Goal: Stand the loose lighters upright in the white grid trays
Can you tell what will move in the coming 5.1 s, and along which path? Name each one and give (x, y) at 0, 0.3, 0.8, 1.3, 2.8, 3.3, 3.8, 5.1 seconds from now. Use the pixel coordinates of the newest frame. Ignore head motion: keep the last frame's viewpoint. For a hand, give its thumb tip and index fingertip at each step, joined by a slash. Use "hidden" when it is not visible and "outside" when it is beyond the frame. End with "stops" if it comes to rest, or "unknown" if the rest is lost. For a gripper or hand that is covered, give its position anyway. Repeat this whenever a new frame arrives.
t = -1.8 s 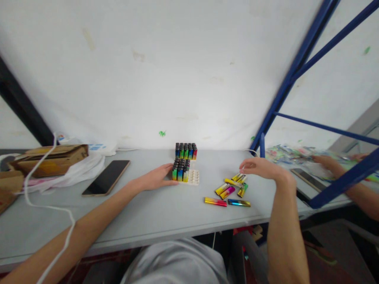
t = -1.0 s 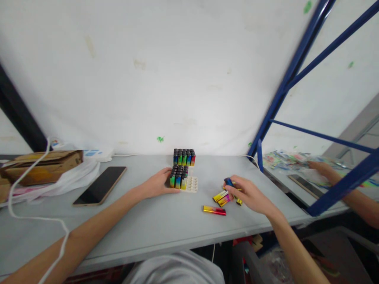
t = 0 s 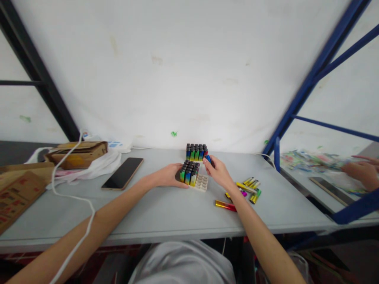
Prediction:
blue and gold lighter: (209, 162) (204, 166) (203, 170) stops
red and gold lighter: (225, 206) (225, 206) (225, 206) (225, 206) (210, 162) (211, 161) hidden (201, 174)

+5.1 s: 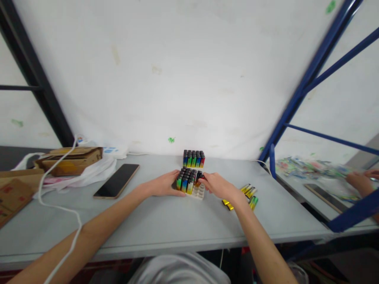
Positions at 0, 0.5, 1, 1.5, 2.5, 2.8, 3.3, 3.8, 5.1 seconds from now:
silver and gold lighter: hidden hidden hidden (244, 182) (201, 168) (206, 170) (203, 184) (196, 186) (198, 182)
silver and gold lighter: (239, 195) (239, 195) (239, 195) (239, 195) (239, 195) (239, 195) hidden hidden (235, 178)
right hand: (199, 180)/(201, 183) (224, 172)/(225, 178) (244, 186)/(249, 181) (239, 178)/(239, 177) (199, 165)/(200, 175) (199, 170)/(208, 179) (197, 174)/(203, 183) (197, 182)/(203, 191) (236, 181)/(237, 182)

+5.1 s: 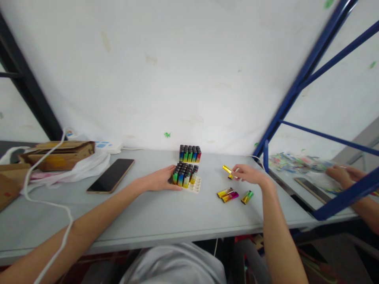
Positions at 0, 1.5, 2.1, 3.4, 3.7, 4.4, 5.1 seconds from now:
silver and gold lighter: (230, 172) hidden (192, 182) (192, 181) (192, 181) (192, 181) hidden
silver and gold lighter: (231, 177) (231, 177) (231, 177) (228, 161) (216, 156) (204, 159) (192, 183)

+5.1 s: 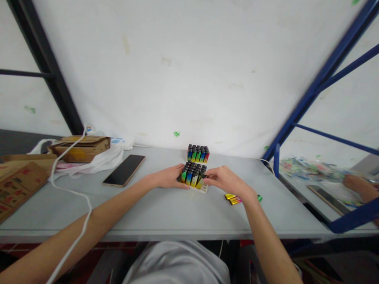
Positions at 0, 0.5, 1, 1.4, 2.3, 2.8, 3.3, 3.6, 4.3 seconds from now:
silver and gold lighter: (231, 196) (231, 196) (227, 187) (225, 168) (217, 162) (211, 170) (208, 174) stops
magenta and gold lighter: (236, 200) (236, 200) (236, 200) (236, 200) (236, 200) (236, 200) (236, 200) (236, 200) (228, 175)
right hand: (203, 181)/(205, 187) (221, 182)/(220, 184) (236, 193)/(234, 190) (226, 165)/(225, 163) (213, 161)/(218, 171) (208, 163)/(214, 173) (207, 172)/(211, 178) (211, 181)/(210, 179) (221, 174)/(218, 172)

